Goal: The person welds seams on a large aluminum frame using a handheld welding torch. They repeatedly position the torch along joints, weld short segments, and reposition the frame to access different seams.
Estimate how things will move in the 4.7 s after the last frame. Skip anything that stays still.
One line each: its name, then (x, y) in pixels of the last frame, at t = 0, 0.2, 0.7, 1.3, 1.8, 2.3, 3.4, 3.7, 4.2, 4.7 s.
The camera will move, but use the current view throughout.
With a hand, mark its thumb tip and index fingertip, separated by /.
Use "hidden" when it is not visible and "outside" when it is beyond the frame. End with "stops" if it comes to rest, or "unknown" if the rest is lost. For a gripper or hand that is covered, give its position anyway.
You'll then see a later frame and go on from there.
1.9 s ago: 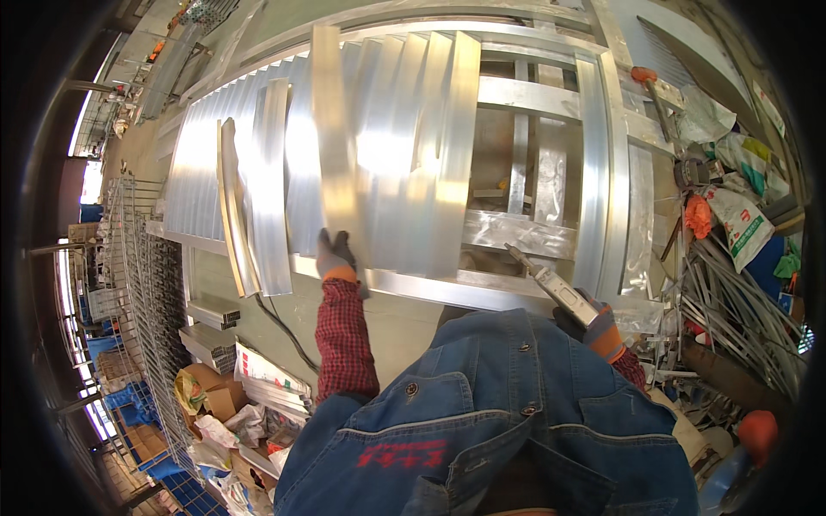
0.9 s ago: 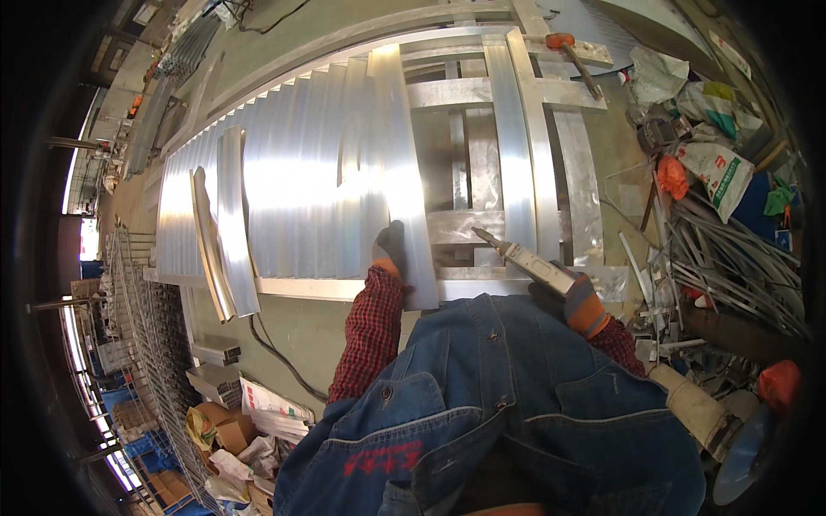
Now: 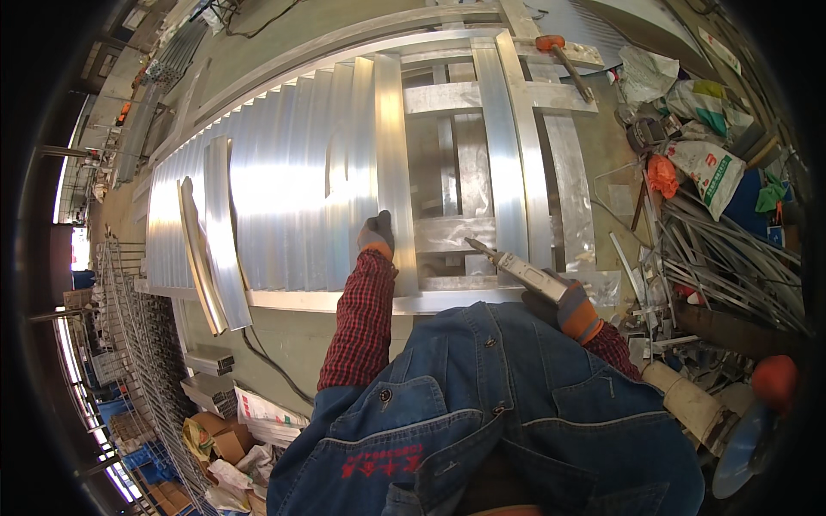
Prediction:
handheld welding torch: hidden hidden hidden (529, 275) (527, 272) (518, 196) (437, 250) (435, 261) (433, 264) (442, 270)
aluminum louver slat: (394, 168) (394, 168) (393, 167) (391, 173) (387, 187) (381, 187) (376, 190) stops

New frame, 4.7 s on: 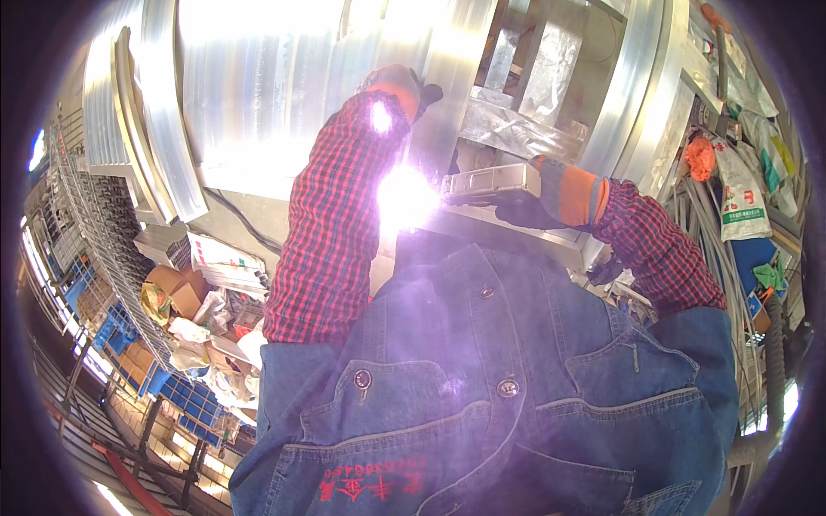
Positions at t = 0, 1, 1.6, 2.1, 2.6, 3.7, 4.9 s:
handheld welding torch: (487, 183) (498, 183) (508, 186) (537, 187) (547, 229) (578, 253) (587, 251)
aluminum louver slat: (449, 67) (452, 68) (454, 68) (454, 66) (473, 54) stops
aluminum louver slat: (160, 108) (160, 108) (160, 108) (160, 108) (157, 77) (508, 42) (523, 44)
left hand: (438, 93)/(408, 95) (436, 93)/(405, 89) (434, 91)/(402, 88) (418, 85)/(403, 89) (187, 155)/(158, 164) (443, 122)/(420, 106) (472, 105)/(450, 95)
right hand: (509, 206)/(510, 188) (522, 210)/(514, 193) (532, 212)/(524, 196) (552, 222)/(538, 196) (538, 250)/(545, 225) (566, 272)/(578, 252) (576, 272)/(586, 253)

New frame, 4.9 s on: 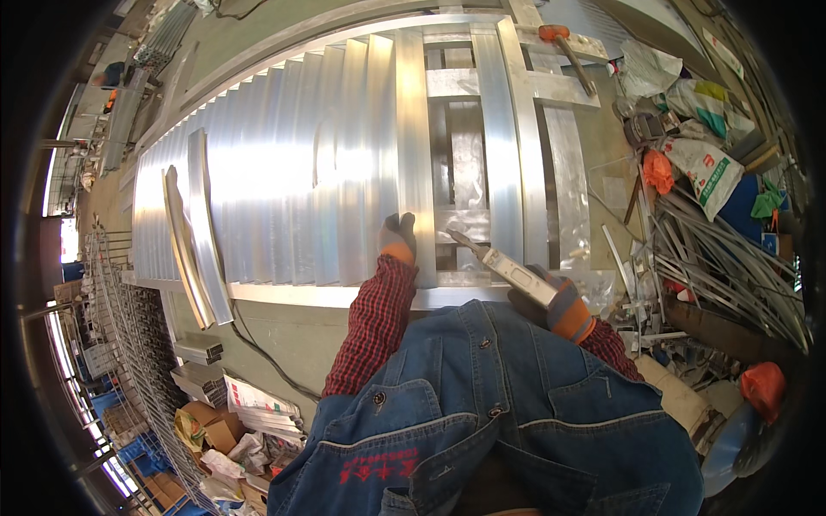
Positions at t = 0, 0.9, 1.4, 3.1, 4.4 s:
handheld welding torch: (516, 273) (527, 266) (548, 202) (463, 258) (472, 258)
aluminum louver slat: (413, 155) (416, 178) (413, 181) (416, 189) (419, 187)
right hand: (515, 294)/(518, 277) (519, 290)/(523, 271) (553, 236)/(543, 213) (478, 275)/(472, 263) (490, 274)/(486, 267)

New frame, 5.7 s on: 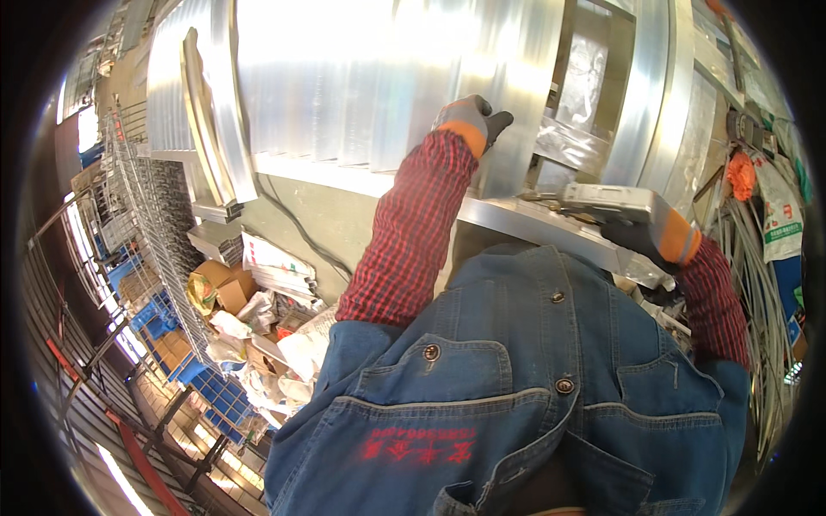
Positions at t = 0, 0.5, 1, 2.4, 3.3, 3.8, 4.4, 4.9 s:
handheld welding torch: (604, 203) (624, 237) (587, 246) (645, 261) (639, 253) (639, 251) (687, 261) (714, 226)
aluminum louver slat: (525, 75) (540, 59) (540, 59) (540, 59) (540, 59) (540, 59) hidden hidden
aluminum louver slat: (226, 93) (229, 78) (230, 78) (598, 70) (588, 69) (589, 72) (580, 85) (575, 93)
left hand: (501, 118)/(480, 114) (239, 147)/(218, 157) (247, 147)/(230, 153) (551, 130)/(534, 127) (545, 128)/(532, 132) (546, 125)/(526, 118) (544, 130)/(518, 119) (543, 135)/(515, 125)
right hand: (609, 228)/(601, 208) (608, 250)/(621, 231) (575, 258)/(590, 241) (631, 279)/(643, 260) (629, 270)/(637, 251) (644, 268)/(637, 246) (669, 283)/(679, 266) (703, 261)/(709, 229)

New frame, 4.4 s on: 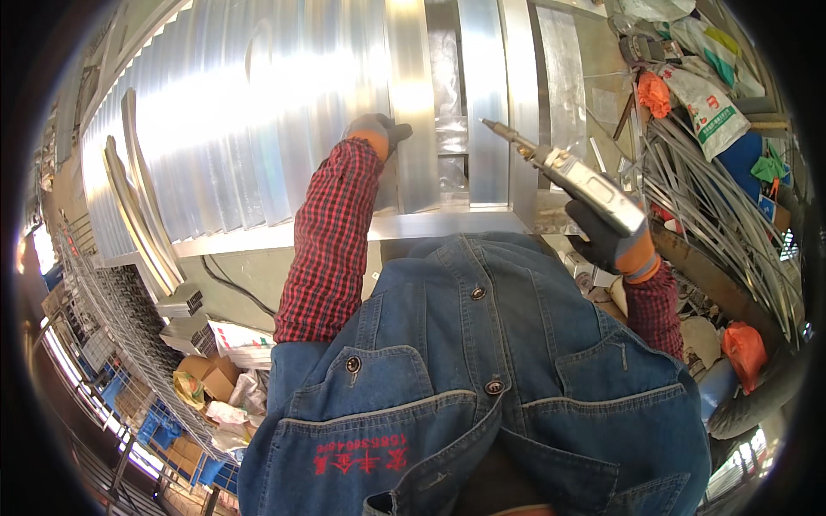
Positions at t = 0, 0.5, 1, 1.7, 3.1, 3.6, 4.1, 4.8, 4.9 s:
handheld welding torch: (583, 184) (590, 132) (573, 95) (480, 167) (473, 175) (477, 174) (486, 174) (499, 174) (508, 172)
right hand: (575, 216)/(574, 193) (594, 174)/(584, 139) (582, 134)/(574, 116) (498, 192)/(485, 175) (496, 197)/(482, 184) (498, 194)/(485, 183) (504, 195)/(493, 185) (521, 197)/(515, 181) (529, 194)/(521, 177)

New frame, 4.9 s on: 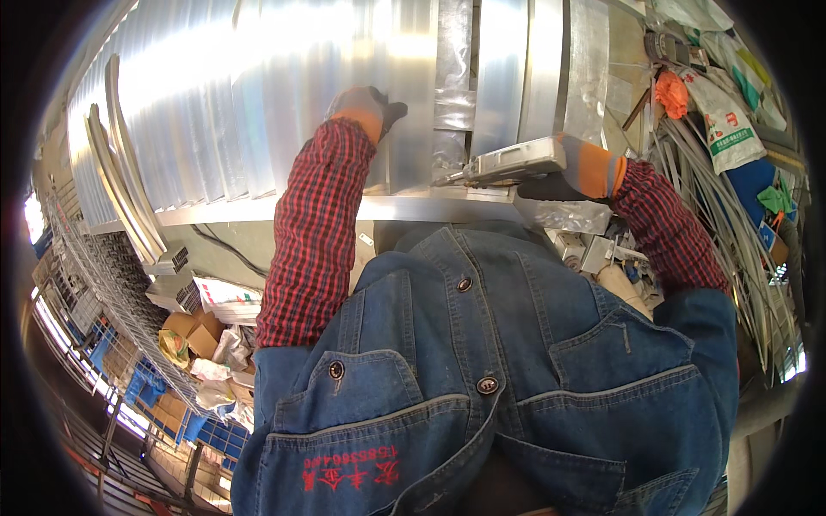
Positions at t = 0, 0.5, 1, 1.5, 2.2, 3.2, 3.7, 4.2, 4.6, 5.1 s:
handheld welding torch: (514, 161) (625, 194) (638, 221) (633, 203) (585, 171) (558, 174) (557, 175) (590, 164) (663, 95) (613, 68)
aluminum louver slat: (501, 58) (501, 58) (500, 64) (499, 64) (500, 63) (504, 70) (502, 71) (503, 63) (508, 27) (510, 17)
left hand: (405, 109)/(378, 103) (484, 91)/(450, 67) (497, 98)/(471, 86) (494, 94)/(500, 97) (494, 118)/(486, 95) (508, 98)/(484, 102) (506, 99)/(483, 102) (505, 107)/(484, 94) (536, 114)/(469, 68) (532, 120)/(464, 69)
right hand: (532, 188)/(526, 168) (609, 219)/(619, 194) (623, 241)/(626, 229) (629, 234)/(627, 212) (596, 200)/(584, 179) (591, 184)/(580, 163) (591, 181)/(580, 162) (603, 195)/(592, 169) (644, 110)/(643, 100) (604, 75)/(600, 79)

